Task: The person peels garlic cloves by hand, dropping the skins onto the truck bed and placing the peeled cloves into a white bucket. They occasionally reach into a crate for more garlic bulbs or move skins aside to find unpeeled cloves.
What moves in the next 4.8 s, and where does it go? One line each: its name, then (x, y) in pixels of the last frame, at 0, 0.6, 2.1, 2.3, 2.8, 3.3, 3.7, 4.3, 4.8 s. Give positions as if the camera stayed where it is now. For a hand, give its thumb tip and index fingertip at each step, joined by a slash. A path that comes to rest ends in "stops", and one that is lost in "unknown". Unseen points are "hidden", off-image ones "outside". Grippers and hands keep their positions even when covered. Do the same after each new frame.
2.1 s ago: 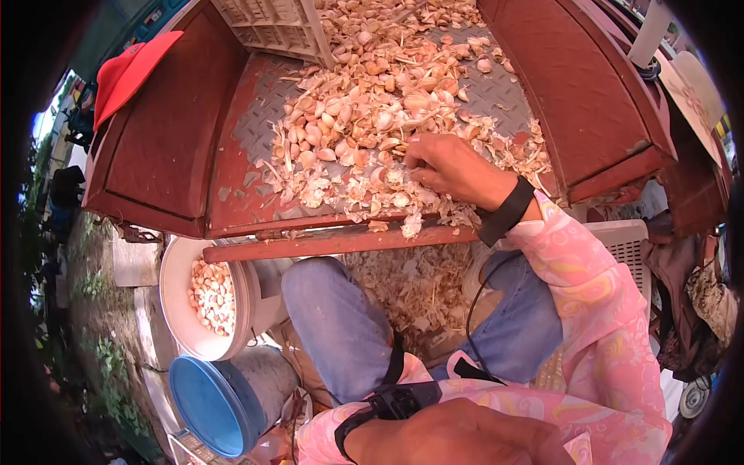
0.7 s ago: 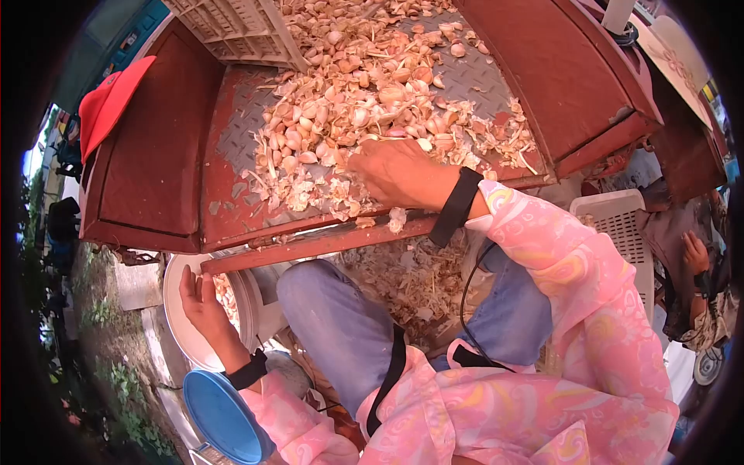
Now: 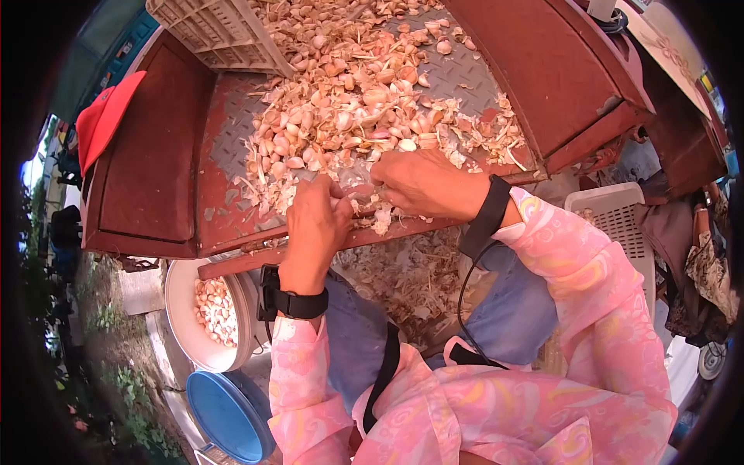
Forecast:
small garlic clove: hidden hidden (343, 191) (362, 207) hidden hidden hidden hidden hidden
left hand: (342, 199)/(333, 191) (330, 212)/(339, 186) (321, 206)/(338, 199) (348, 207)/(356, 205) (177, 292)/(176, 286) (381, 181)/(393, 185) (366, 210)/(376, 188) (189, 278)/(179, 273) (378, 173)/(371, 156)
right hand: (391, 192)/(386, 180) (343, 207)/(351, 193) (360, 192)/(344, 182) (368, 211)/(358, 201) (433, 130)/(442, 125) (386, 191)/(386, 177) (375, 184)/(379, 172) (411, 149)/(412, 137) (378, 171)/(375, 176)

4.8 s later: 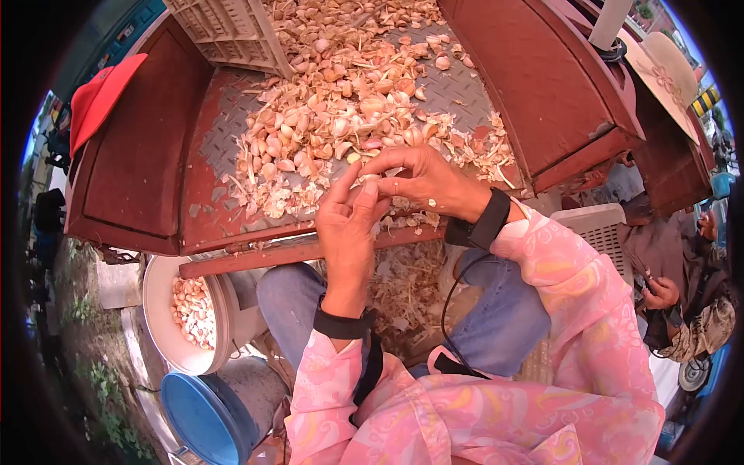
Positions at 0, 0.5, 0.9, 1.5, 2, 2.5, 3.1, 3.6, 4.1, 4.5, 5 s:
pale cream garlic clove: hidden hidden (382, 169) (348, 186) (341, 203) hidden hidden (239, 272) hidden hidden hidden
left hand: (375, 182)/(367, 165) (160, 274)/(151, 262) (367, 174)/(356, 162) (340, 179)/(338, 159) (334, 197)/(338, 179) outside (376, 436)/(413, 404) (221, 256)/(232, 249) (261, 230)/(267, 219) (346, 205)/(350, 201) (176, 270)/(174, 269)
right hand: (375, 180)/(370, 184) (380, 152)/(369, 144) (381, 135)/(386, 134) (391, 137)/(397, 140) (362, 178)/(367, 172) (401, 162)/(403, 151) (377, 147)/(375, 148) (350, 169)/(354, 164) (348, 177)/(347, 175) (348, 190)/(350, 183) (376, 161)/(381, 159)

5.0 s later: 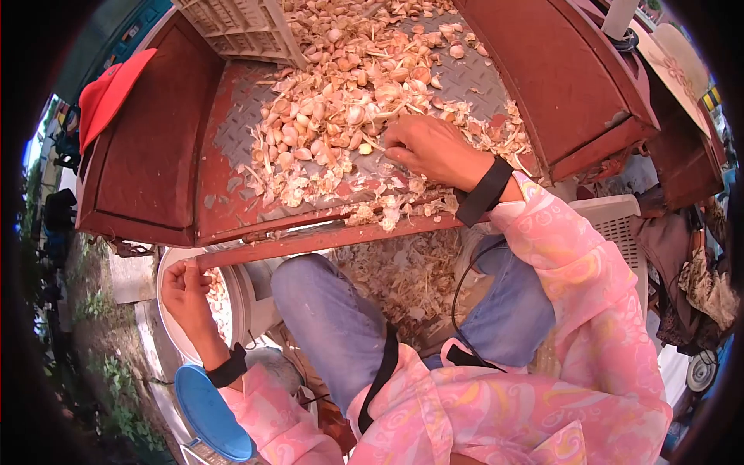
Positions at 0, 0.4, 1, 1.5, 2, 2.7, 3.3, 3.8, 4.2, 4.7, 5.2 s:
yellowish garlic clove: (365, 149) hidden hidden hidden hidden (355, 261) hidden hidden hidden hidden hidden
left hand: (191, 261)/(190, 260) (306, 201)/(297, 180) (344, 174)/(360, 169) (183, 395)/(186, 390) (245, 327)/(256, 324) (318, 233)/(352, 221) (272, 446)/(272, 443) (262, 292)/(263, 281) (362, 149)/(360, 147) (343, 188)/(354, 168) outside
right hand: (394, 148)/(400, 146) (379, 150)/(374, 147) (360, 185)/(355, 171) (345, 170)/(343, 165) (311, 141)/(303, 139) (357, 248)/(349, 237) (386, 237)/(387, 232) (419, 146)/(414, 137) (426, 121)/(419, 111) (418, 139)/(408, 127) (402, 153)/(405, 142)

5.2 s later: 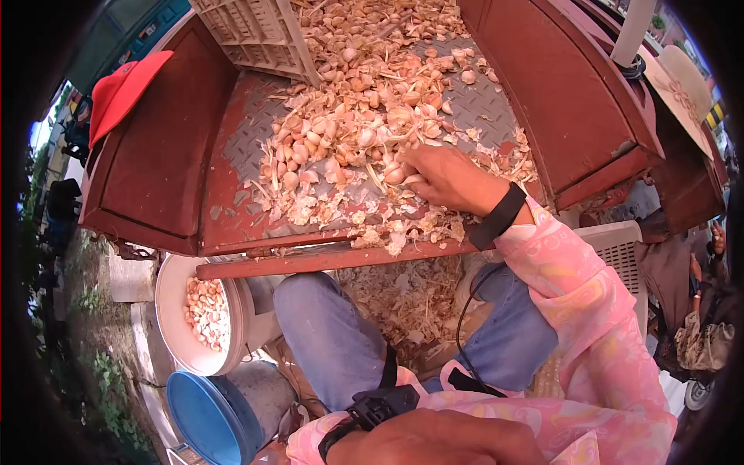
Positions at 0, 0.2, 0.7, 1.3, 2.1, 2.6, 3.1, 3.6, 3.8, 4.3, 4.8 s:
orange garlic clove: hidden (405, 160) (418, 163) (424, 166) (482, 240) (551, 351) (409, 183) hidden hidden hidden hidden
round pinkish garlic piece: (394, 174) (394, 174) (394, 174) (394, 174) (379, 191) (367, 205) (382, 204) (380, 200) (381, 202) (354, 203) (371, 219)
left hand: outside outside outside (217, 382)/(256, 362) (395, 182)/(398, 168) (371, 199)/(372, 183) (388, 211)/(380, 192) (380, 205)/(371, 188) (384, 205)/(379, 189) (363, 202)/(357, 192) (364, 199)/(380, 186)
right hand: (412, 179)/(415, 167) (405, 159)/(402, 159) (425, 159)/(418, 159) (427, 167)/(420, 158) (596, 407)/(575, 420) (558, 343)/(542, 318) (389, 202)/(399, 193) (392, 201)/(400, 201) (389, 196)/(390, 198) (408, 193)/(417, 193) (375, 224)/(378, 208)

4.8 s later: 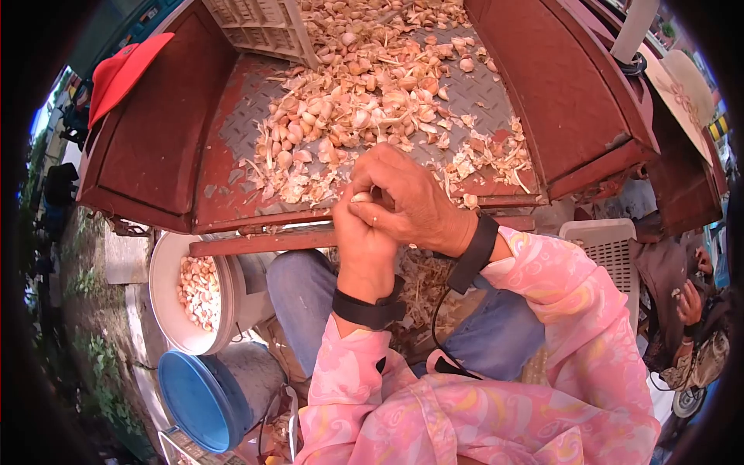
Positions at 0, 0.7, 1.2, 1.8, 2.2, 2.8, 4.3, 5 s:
round pinkish garlic piece: (362, 199) (378, 199) (381, 193) hidden hidden hidden hidden hidden
left hand: (355, 178)/(371, 165) (363, 177)/(380, 167) (366, 180)/(381, 183) (383, 174)/(386, 174) (163, 271)/(153, 269) (291, 240)/(305, 222) (201, 390)/(202, 387) (340, 186)/(343, 177)
right hand: (364, 202)/(367, 186) (387, 152)/(383, 148) (379, 164)/(380, 163) (377, 138)/(392, 157) (396, 127)/(399, 144) (382, 135)/(390, 153) (397, 196)/(384, 176) (381, 162)/(386, 147)

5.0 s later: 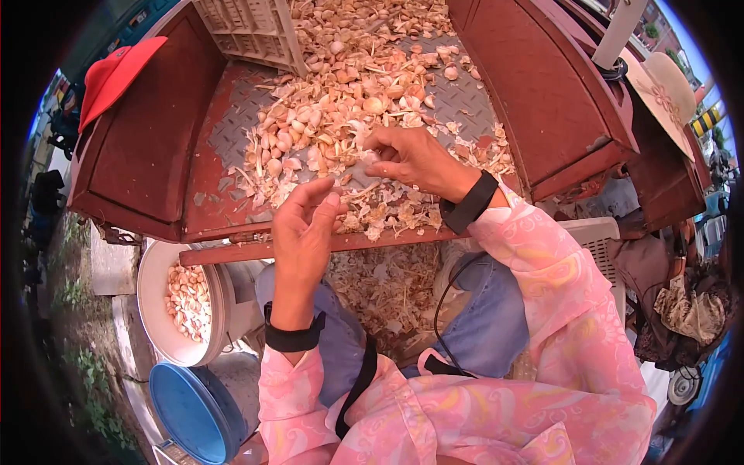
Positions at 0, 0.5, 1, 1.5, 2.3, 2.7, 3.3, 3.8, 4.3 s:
small papery garlic bulb: (370, 159) (381, 167) (370, 177) (355, 173) (351, 176) (348, 177) (361, 168) (361, 172) (361, 175)
left hand: (334, 192)/(336, 184) (377, 170)/(373, 169) (357, 166)/(370, 170) (348, 167)/(353, 163) (349, 158)/(352, 167) (331, 167)/(348, 176) (363, 170)/(368, 167) (375, 170)/(365, 157) (347, 168)/(358, 158)
right hand: (372, 169)/(376, 154) (390, 183)/(399, 174) (379, 171)/(386, 165) (387, 150)/(389, 159) (365, 163)/(370, 156) (357, 160)/(363, 166) (370, 180)/(369, 180) (373, 197)/(368, 191) (368, 168)/(363, 171)

